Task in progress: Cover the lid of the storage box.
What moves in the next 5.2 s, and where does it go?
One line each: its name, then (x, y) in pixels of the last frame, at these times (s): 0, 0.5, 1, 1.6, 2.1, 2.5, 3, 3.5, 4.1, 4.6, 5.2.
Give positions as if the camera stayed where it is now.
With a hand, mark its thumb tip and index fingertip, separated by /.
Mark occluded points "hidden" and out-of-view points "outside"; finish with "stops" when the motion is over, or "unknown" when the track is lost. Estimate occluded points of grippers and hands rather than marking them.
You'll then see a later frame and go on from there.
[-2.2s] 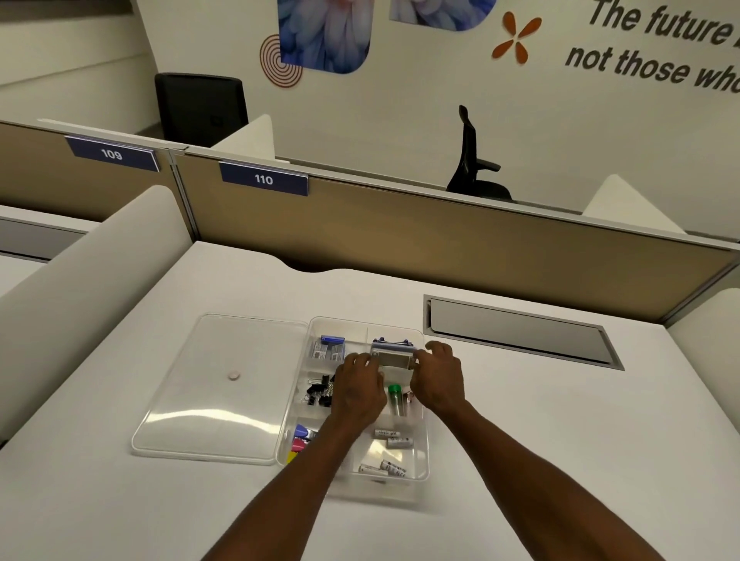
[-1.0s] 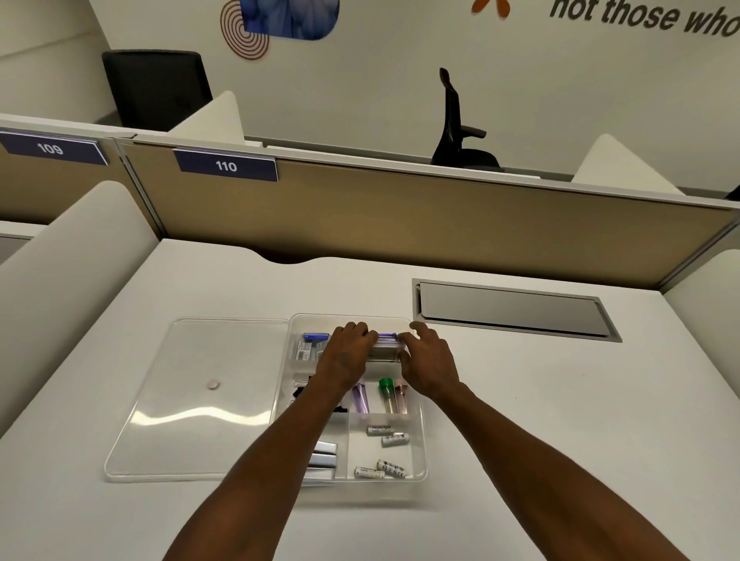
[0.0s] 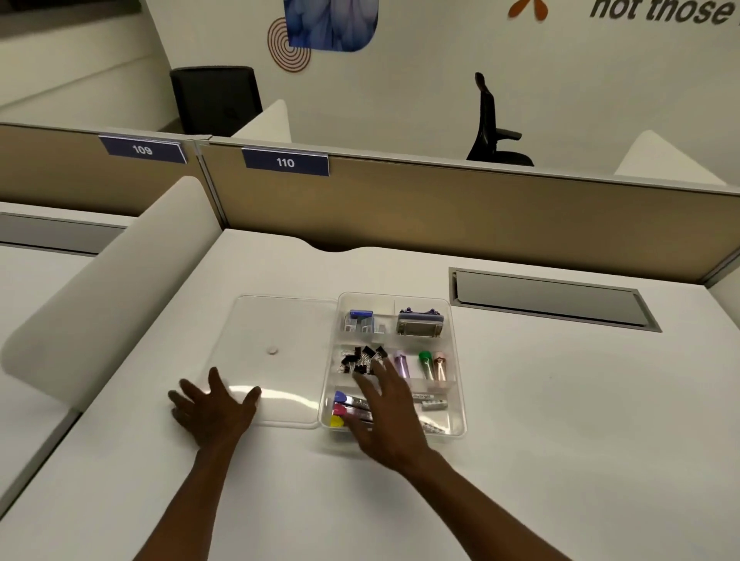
clear plastic lid with red dot: (273, 355) (267, 357) (333, 325) (366, 335) (403, 342) (403, 347) (393, 356) stops
left hand: (258, 393)/(212, 378) (231, 382)/(182, 372) (353, 395)/(341, 355) (330, 440)/(290, 377) (353, 438)/(331, 369) (353, 436)/(329, 374) (333, 440)/(314, 375) (340, 436)/(328, 384) (337, 440)/(320, 384) (338, 439)/(330, 387) (336, 437)/(317, 400)
right hand: (344, 416)/(354, 375) (319, 428)/(336, 379) (328, 351)/(339, 325) (430, 391)/(432, 361) (452, 424)/(477, 378) (452, 429)/(477, 383) (435, 441)/(464, 397) (442, 441)/(474, 397) (439, 439)/(470, 395) (437, 435)/(469, 390) (435, 434)/(466, 385)

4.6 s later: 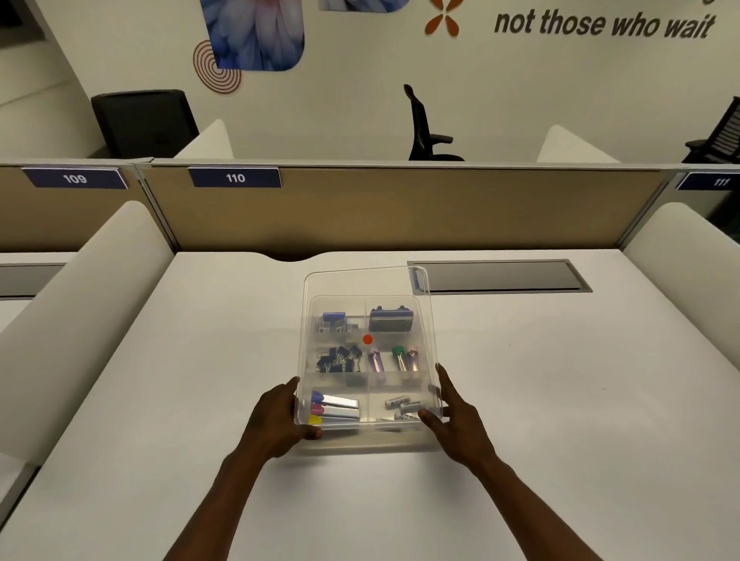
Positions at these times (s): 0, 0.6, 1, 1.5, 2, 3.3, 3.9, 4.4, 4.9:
left hand: (325, 433)/(309, 387) (322, 432)/(298, 402) (322, 433)/(303, 404) (321, 434)/(298, 411) (322, 436)/(298, 376) (307, 413)/(307, 339) (307, 413)/(307, 346) (306, 414)/(306, 346) (307, 380)/(307, 346)
right hand: (418, 410)/(440, 365) (416, 410)/(436, 361) (415, 410)/(437, 359) (415, 411)/(436, 361) (415, 411)/(436, 362) (412, 414)/(428, 345) (439, 382)/(429, 356) (431, 400)/(427, 352) (426, 366)/(430, 351)

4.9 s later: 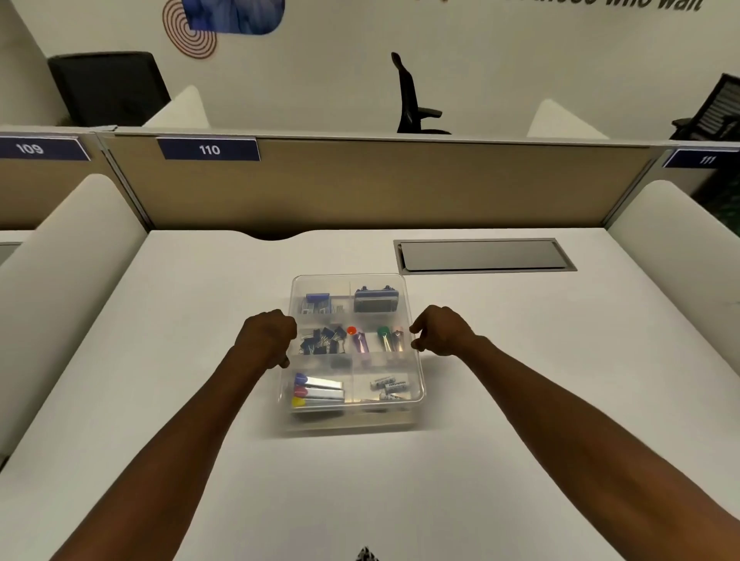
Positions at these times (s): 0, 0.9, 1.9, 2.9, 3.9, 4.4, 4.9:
left hand: (290, 363)/(290, 328) (291, 341)/(295, 305) (287, 340)/(302, 277) (289, 326)/(300, 272) (302, 317)/(325, 269) (295, 332)/(319, 269) (294, 333)/(307, 272)
right hand: (412, 347)/(416, 331) (404, 336)/(407, 295) (400, 310)/(408, 288) (399, 314)/(399, 265) (370, 304)/(380, 272) (360, 307)/(387, 268) (367, 300)/(387, 273)

